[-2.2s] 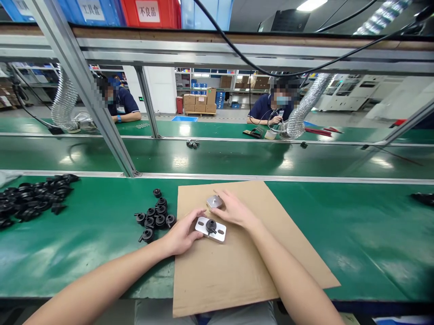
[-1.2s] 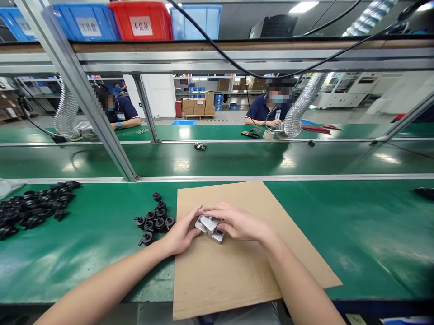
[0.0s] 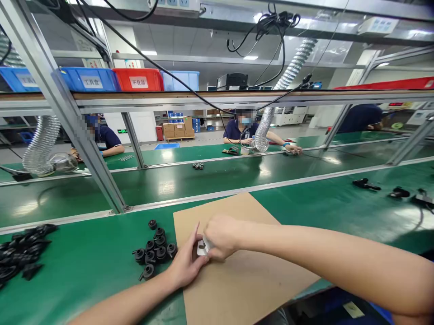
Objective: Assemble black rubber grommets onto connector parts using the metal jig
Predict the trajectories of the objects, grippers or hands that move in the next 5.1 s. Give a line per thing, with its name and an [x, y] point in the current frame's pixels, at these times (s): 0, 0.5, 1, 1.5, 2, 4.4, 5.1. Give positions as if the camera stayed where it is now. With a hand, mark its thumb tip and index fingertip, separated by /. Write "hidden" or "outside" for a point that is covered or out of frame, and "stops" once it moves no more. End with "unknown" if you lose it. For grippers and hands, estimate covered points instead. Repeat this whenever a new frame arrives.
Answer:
square metal tightening block: [207, 243] [208, 250] [208, 250] [207, 250] [206, 250] [212, 228] [212, 228]
slotted metal jig base: [204, 249] [210, 253] [210, 254] [210, 255] [203, 254] [212, 257] [212, 257]
left hand: [208, 256]/[198, 222] [206, 261]/[197, 222] [205, 262]/[197, 222] [204, 261]/[197, 224] [206, 261]/[200, 223] [35, 265]/[16, 261] [140, 213]/[138, 210]
right hand: [207, 255]/[204, 240] [216, 251]/[212, 247] [218, 244]/[211, 247] [212, 248]/[204, 243] [213, 258]/[215, 248] unknown

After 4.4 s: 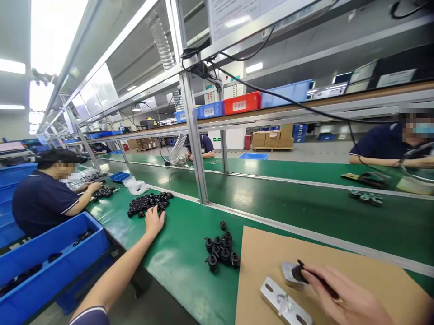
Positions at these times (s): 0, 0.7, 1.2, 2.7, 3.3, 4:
black connector assembly: hidden [343, 274] [396, 307] stops
black grommet cap: hidden [211, 212] [255, 255] [294, 251] [273, 265] [270, 267]
black cylindrical connector body: hidden hidden hidden [235, 230] [257, 262] [254, 258]
left hand: [165, 213]/[161, 206] [217, 211]/[216, 208] [251, 259]/[250, 235] [240, 236]/[238, 228] [260, 270]/[264, 254] [259, 269]/[257, 256]

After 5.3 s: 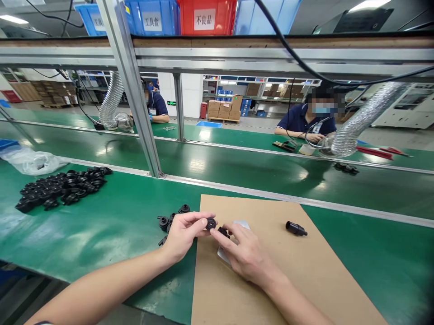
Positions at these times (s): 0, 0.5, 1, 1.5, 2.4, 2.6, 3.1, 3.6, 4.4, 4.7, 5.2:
black grommet cap: [224, 232] [223, 232] [222, 234] [222, 236] [235, 226] [232, 228] [229, 233] [225, 235] [226, 237] [226, 243] [230, 236]
black cylindrical connector body: [210, 223] [210, 222] [208, 225] [212, 220] [215, 225] [218, 231] [218, 233] [216, 234] [216, 236] [217, 239] [220, 235]
left hand: [208, 220]/[212, 215] [208, 217]/[212, 216] [208, 216]/[209, 218] [212, 224]/[215, 213] [216, 232]/[218, 218] [218, 239]/[222, 225] [219, 241]/[224, 228] [220, 242]/[222, 228] [220, 243]/[223, 231] [222, 246]/[225, 233] [215, 240]/[222, 232]
right hand: [228, 243]/[210, 230] [229, 242]/[210, 228] [226, 243]/[208, 230] [229, 240]/[212, 226] [242, 230]/[238, 217] [237, 235]/[235, 223] [231, 241]/[230, 230] [231, 242]/[224, 236] [238, 246]/[227, 232] [234, 249]/[223, 236] [227, 240]/[223, 232]

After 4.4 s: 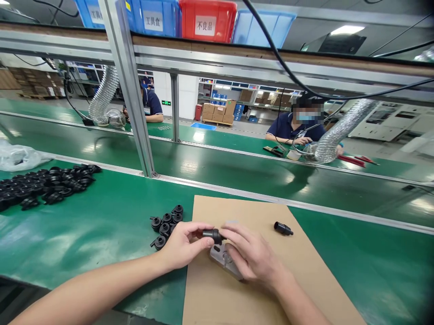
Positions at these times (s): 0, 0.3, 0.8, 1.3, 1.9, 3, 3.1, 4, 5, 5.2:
slotted metal jig base: [227, 260] [227, 260] [227, 260] [227, 260] [227, 260] [233, 260] [232, 263] [227, 251] [225, 253] [224, 250]
black grommet cap: [219, 237] [220, 243] [223, 236] [222, 234] [223, 234] [244, 220] [246, 225] [226, 241] [226, 246] [226, 246]
black cylindrical connector body: [210, 236] [211, 239] [213, 235] [212, 232] [212, 232] [242, 230] [245, 234] [226, 247] [225, 252] [225, 252]
left hand: [214, 243]/[216, 231] [215, 245]/[218, 233] [209, 239]/[216, 232] [210, 240]/[215, 223] [210, 241]/[216, 224] [222, 275]/[224, 226] [219, 269]/[226, 230] [220, 253]/[219, 230] [215, 262]/[219, 234] [214, 257]/[219, 232]
right hand: [231, 245]/[220, 232] [227, 248]/[216, 236] [220, 239]/[216, 232] [221, 237]/[216, 231] [221, 237]/[216, 229] [247, 215]/[247, 222] [249, 216]/[250, 224] [227, 234]/[232, 240] [237, 238]/[231, 217] [240, 234]/[235, 221]

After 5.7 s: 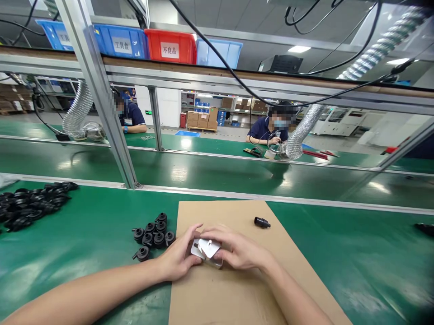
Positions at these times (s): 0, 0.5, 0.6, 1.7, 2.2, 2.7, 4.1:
slotted metal jig base: [207, 255] [205, 252] [202, 252] [205, 259] [205, 258] [198, 252] [198, 256]
left hand: [198, 260]/[203, 226] [200, 262]/[202, 222] [201, 262]/[202, 221] [198, 263]/[200, 219] [198, 261]/[200, 220] [203, 262]/[200, 220] [213, 273]/[203, 220]
right hand: [220, 255]/[200, 237] [212, 263]/[204, 237] [207, 259]/[205, 247] [213, 258]/[208, 252] [213, 249]/[208, 250] [204, 265]/[210, 247] [209, 266]/[206, 250]

